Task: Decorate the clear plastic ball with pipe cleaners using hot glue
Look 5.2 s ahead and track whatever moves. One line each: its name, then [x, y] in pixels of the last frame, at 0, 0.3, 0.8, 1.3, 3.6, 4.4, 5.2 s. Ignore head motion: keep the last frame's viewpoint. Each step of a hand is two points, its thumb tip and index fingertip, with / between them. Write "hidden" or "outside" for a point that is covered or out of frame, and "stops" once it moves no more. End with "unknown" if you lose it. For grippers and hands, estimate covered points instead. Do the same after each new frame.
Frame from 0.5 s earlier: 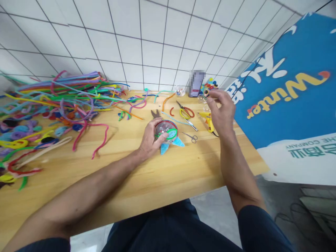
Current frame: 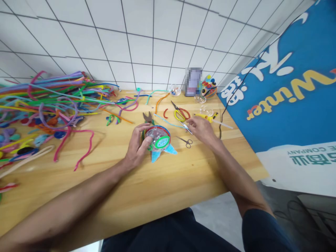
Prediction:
left hand: [150, 137]/[150, 128] [148, 135]/[149, 128] [148, 134]/[149, 127] [154, 138]/[160, 142] [138, 121]/[140, 126] [158, 143]/[157, 126] [155, 146]/[155, 128]
right hand: [189, 125]/[186, 125] [187, 129]/[183, 129] [202, 88]/[200, 82] [141, 147]/[135, 147] unknown

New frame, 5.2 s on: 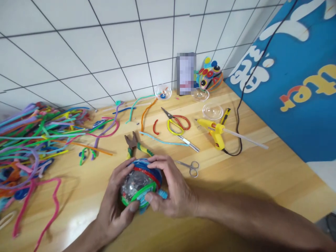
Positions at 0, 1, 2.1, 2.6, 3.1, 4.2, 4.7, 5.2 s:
clear plastic ball decorated with pipe cleaners: [140, 185] [141, 186] [140, 185] [140, 186] [142, 181] [152, 175] [150, 167] [143, 161]
left hand: [137, 198]/[133, 166] [136, 199]/[133, 168] [137, 199]/[134, 168] [135, 197]/[133, 169] [137, 197]/[135, 167] [154, 182]/[145, 159] [157, 185]/[138, 152] [150, 176]/[130, 148]
right hand: [143, 202]/[147, 168] [144, 203]/[148, 169] [143, 204]/[147, 169] [144, 201]/[147, 169] [146, 192]/[149, 167] [151, 187]/[158, 160] [156, 173]/[160, 153] [147, 180]/[152, 153]

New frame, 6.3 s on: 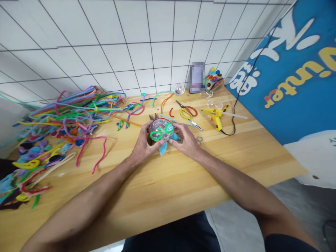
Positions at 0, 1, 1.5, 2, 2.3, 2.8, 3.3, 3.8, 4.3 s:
light blue pipe cleaner: [177, 122] [177, 122] [177, 122] [177, 122] [177, 122] [175, 116] [178, 122] [202, 118] [197, 122]

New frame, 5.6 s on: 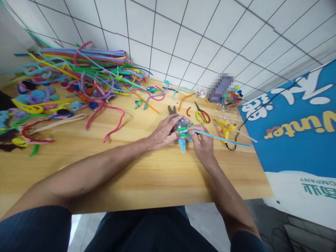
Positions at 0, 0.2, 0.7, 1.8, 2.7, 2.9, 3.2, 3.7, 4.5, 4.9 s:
light blue pipe cleaner: [216, 137] [216, 136] [214, 145] [212, 142] [208, 150] [211, 144] [214, 140] [213, 142] stops

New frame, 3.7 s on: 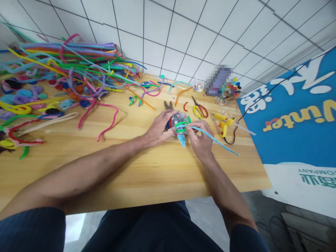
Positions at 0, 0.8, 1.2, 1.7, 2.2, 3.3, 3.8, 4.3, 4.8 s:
light blue pipe cleaner: [210, 137] [210, 136] [210, 138] [210, 136] [208, 138] [201, 134] [197, 122] stops
yellow hot glue gun: [225, 122] [225, 122] [225, 122] [225, 122] [225, 122] [225, 122] [225, 123] [234, 114] [206, 139]
right hand: [187, 126]/[186, 128] [185, 127]/[184, 129] [185, 127]/[184, 129] [184, 127]/[183, 129] [185, 126]/[184, 129] [204, 139]/[205, 139] [217, 126]/[220, 125] [220, 121]/[216, 117] [201, 142]/[199, 136]

